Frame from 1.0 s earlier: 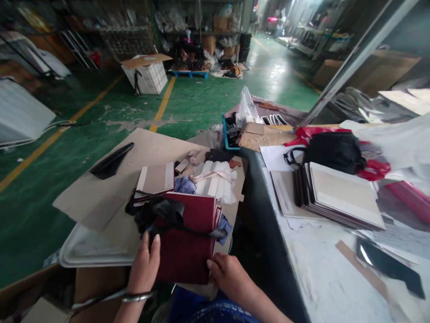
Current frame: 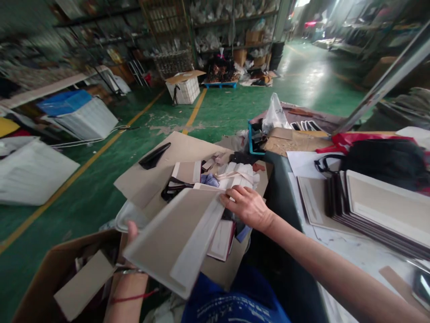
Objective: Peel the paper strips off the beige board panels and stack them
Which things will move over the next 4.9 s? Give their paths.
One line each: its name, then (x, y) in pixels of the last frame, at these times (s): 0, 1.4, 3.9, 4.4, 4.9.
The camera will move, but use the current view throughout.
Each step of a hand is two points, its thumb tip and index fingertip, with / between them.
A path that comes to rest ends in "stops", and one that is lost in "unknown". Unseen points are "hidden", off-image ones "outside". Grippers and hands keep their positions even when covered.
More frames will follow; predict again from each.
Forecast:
stack of beige and maroon panels: (220, 239) (208, 221) (206, 217) stops
beige panel with maroon face: (176, 238) (208, 218) stops
black fabric strip: (176, 191) (240, 215) (210, 197) (207, 199) (175, 200)
left hand: (148, 223)/(168, 225) (183, 214)/(183, 210) (209, 177)/(214, 188) (215, 191)/(221, 189) (127, 175)/(117, 185)
right hand: (228, 202)/(222, 198) (254, 215)/(255, 222) (210, 214)/(216, 214) (215, 212)/(212, 212) (215, 209)/(213, 215)

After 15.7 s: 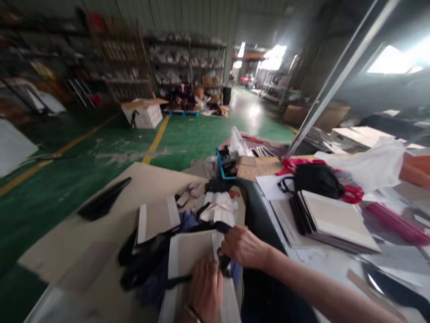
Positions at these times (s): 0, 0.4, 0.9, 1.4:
black fabric strip: (218, 235) (221, 276) (214, 255) (213, 255)
left hand: (217, 279)/(223, 270) (218, 273)/(219, 279) (213, 266)/(216, 281) (224, 277)/(218, 282)
right hand: (221, 256)/(226, 259) (201, 258)/(204, 259) (222, 280)/(220, 275) (213, 302)/(210, 296)

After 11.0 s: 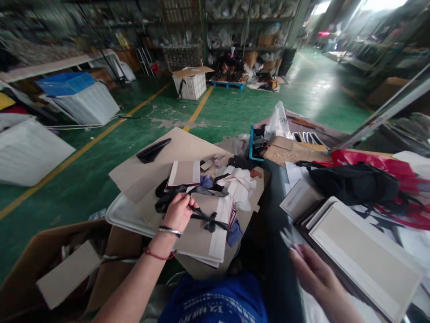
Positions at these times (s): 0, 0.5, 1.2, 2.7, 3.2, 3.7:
black fabric strip: (202, 214) (194, 214) (192, 211) (179, 200) (173, 141) (255, 163)
small metal thread snips: (290, 240) (203, 234) (195, 224) (226, 238) hidden hidden
left hand: (193, 194)/(190, 198) (185, 196)/(187, 198) (182, 202)/(183, 206) (172, 183)/(174, 191) (140, 110)/(126, 128) (253, 84)/(261, 103)
right hand: (274, 253)/(281, 267) (201, 234)/(201, 252) (200, 226)/(195, 242) (223, 246)/(222, 262) unknown

